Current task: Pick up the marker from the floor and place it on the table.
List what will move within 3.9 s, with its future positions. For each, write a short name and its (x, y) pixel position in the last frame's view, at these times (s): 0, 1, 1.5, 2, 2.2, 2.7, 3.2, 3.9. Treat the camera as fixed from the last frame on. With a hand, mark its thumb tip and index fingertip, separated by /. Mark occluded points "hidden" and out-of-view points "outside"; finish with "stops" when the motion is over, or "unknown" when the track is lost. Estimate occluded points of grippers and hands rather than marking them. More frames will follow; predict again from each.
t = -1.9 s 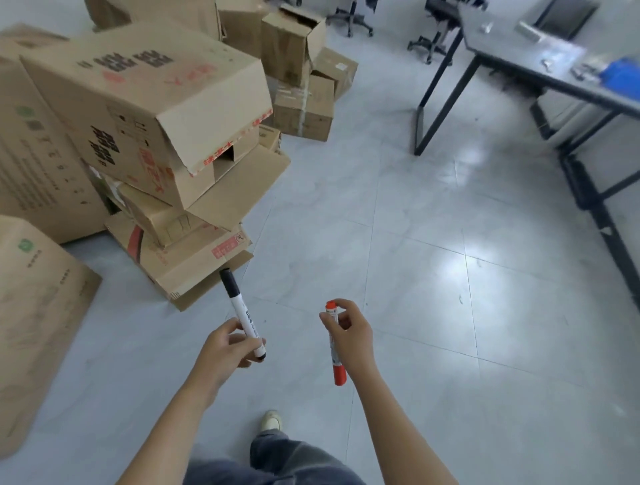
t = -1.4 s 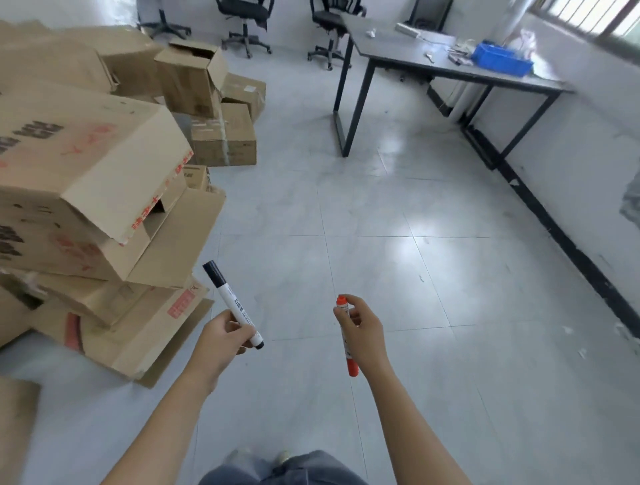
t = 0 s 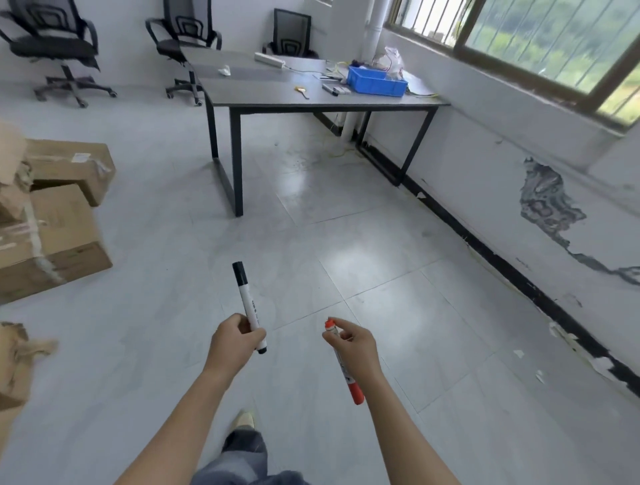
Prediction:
white marker with black cap: (249, 306) (200, 184) (259, 135) (287, 109) (296, 94) (333, 96) (324, 92) (316, 87)
white marker with red cap: (344, 362) (268, 215) (300, 165) (321, 140) (326, 126) (359, 118) (350, 109) (330, 93)
left hand: (259, 336)/(258, 335) (209, 210)/(209, 208) (260, 156)/(261, 155) (287, 126)/(287, 124) (297, 110)/(296, 109) (332, 110)/(331, 108) (325, 107)/(324, 105) (315, 97)/(313, 99)
right hand: (326, 329)/(327, 315) (252, 192)/(253, 189) (291, 148)/(294, 150) (317, 129)/(317, 127) (323, 116)/(322, 113) (356, 110)/(356, 108) (344, 103)/(345, 102) (324, 85)/(324, 87)

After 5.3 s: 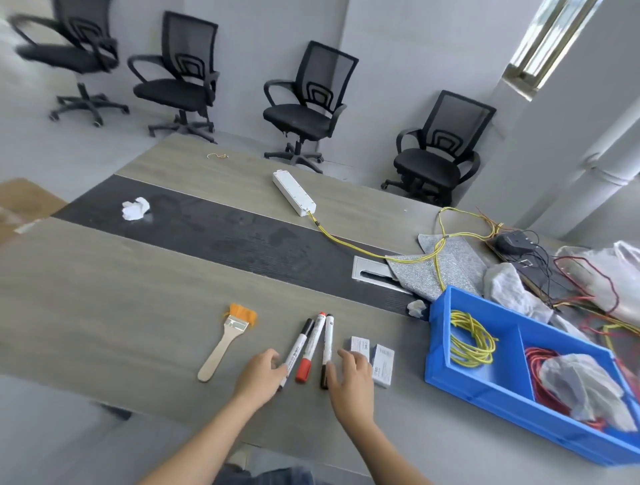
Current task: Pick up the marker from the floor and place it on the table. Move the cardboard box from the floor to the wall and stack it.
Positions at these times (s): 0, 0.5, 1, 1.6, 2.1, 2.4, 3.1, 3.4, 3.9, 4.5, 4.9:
left hand: (283, 362)/(279, 358) outside outside unknown
right hand: (331, 357)/(338, 345) (261, 469)/(265, 464) outside outside unknown

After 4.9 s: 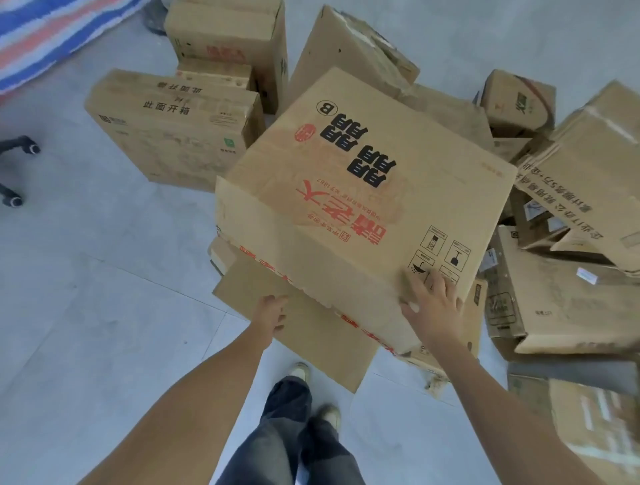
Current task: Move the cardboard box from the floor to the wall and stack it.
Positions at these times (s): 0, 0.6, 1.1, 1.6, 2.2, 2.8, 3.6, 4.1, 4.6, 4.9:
large cardboard box with red and black print and loose flaps: (360, 210) (361, 209) (350, 215) (348, 213) (357, 189) (379, 172) (414, 138) (293, 177) (66, 428) outside
left hand: (289, 300)/(285, 302) (283, 265)/(280, 264) (263, 274)/(265, 258) (255, 262)/(255, 237) (214, 203)/(189, 187) (282, 210)/(247, 217) (339, 155)/(327, 141) (117, 238)/(83, 224) outside unknown
right hand: (404, 294)/(409, 262) (403, 309)/(411, 271) (390, 298)/(409, 281) (380, 344)/(364, 325) (504, 127)/(500, 104) (573, 34)/(574, 14) (623, 26)/(601, 15) outside outside outside

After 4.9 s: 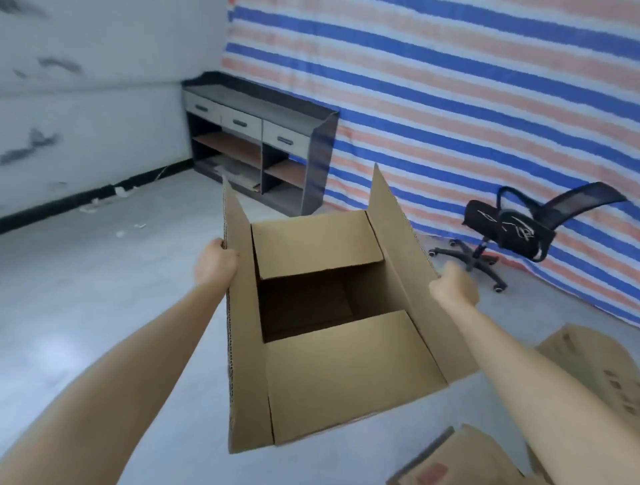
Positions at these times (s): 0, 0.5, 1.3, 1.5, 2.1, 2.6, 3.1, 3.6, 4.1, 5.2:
large cardboard box with red and black print and loose flaps: (330, 315) (220, 320) (176, 233) (181, 213) (201, 169) (195, 151) (180, 148) (177, 147) (181, 148) (181, 152)
left hand: (228, 256)/(231, 254) (82, 275)/(85, 278) (85, 190)/(85, 196) (96, 176)/(97, 180) (138, 124)/(138, 130) (157, 117)/(154, 123) (158, 122)/(157, 131) (167, 121)/(171, 133) (181, 123)/(179, 123) (180, 126)/(178, 129)
right hand: (443, 283)/(443, 278) (287, 241)/(281, 237) (215, 157)/(210, 154) (211, 140)/(206, 133) (229, 113)/(226, 109) (214, 94)/(211, 92) (190, 89)/(184, 88) (193, 98)/(181, 92) (179, 97)/(175, 98) (188, 116)/(186, 118)

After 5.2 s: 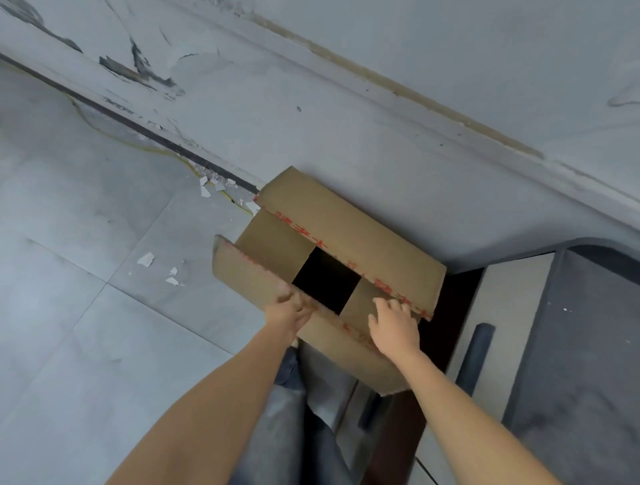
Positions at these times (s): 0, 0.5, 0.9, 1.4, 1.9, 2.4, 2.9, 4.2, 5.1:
left hand: (298, 307)/(295, 299) (266, 335)/(268, 330) (156, 462)/(169, 460) outside outside unknown
right hand: (371, 310)/(375, 293) (340, 353)/(349, 319) (270, 432)/(286, 382) outside outside outside outside unknown

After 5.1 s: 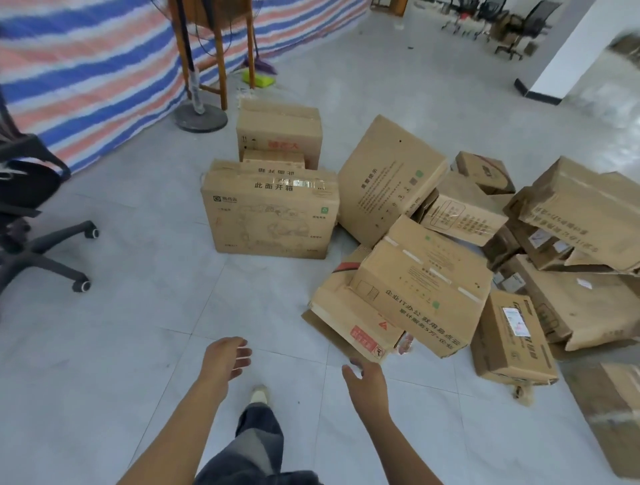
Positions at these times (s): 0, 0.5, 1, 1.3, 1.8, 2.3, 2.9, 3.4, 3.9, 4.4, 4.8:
narrow taped cardboard box with black Chinese text: (272, 210) (272, 210) (272, 210) (272, 210) (272, 210) (272, 210) (276, 213) (273, 238) (267, 216) (264, 151) (228, 104)
left hand: (242, 343)/(248, 345) (213, 266)/(219, 269) (190, 215)/(195, 219) (221, 171)/(225, 175) (224, 148)/(227, 153) (227, 129)/(227, 133) (231, 149)/(224, 153) (222, 173)/(209, 180) (200, 142)/(193, 154) (180, 70)/(171, 82) (122, 20)/(112, 38)
right hand: (342, 363)/(345, 358) (294, 273)/(300, 272) (270, 207)/(274, 209) (281, 170)/(282, 178) (289, 160)/(293, 166) (295, 152)/(299, 159) (316, 170)/(324, 176) (330, 187)/(343, 194) (335, 151)/(346, 162) (325, 77)/(339, 100) (285, 29)/(300, 44)

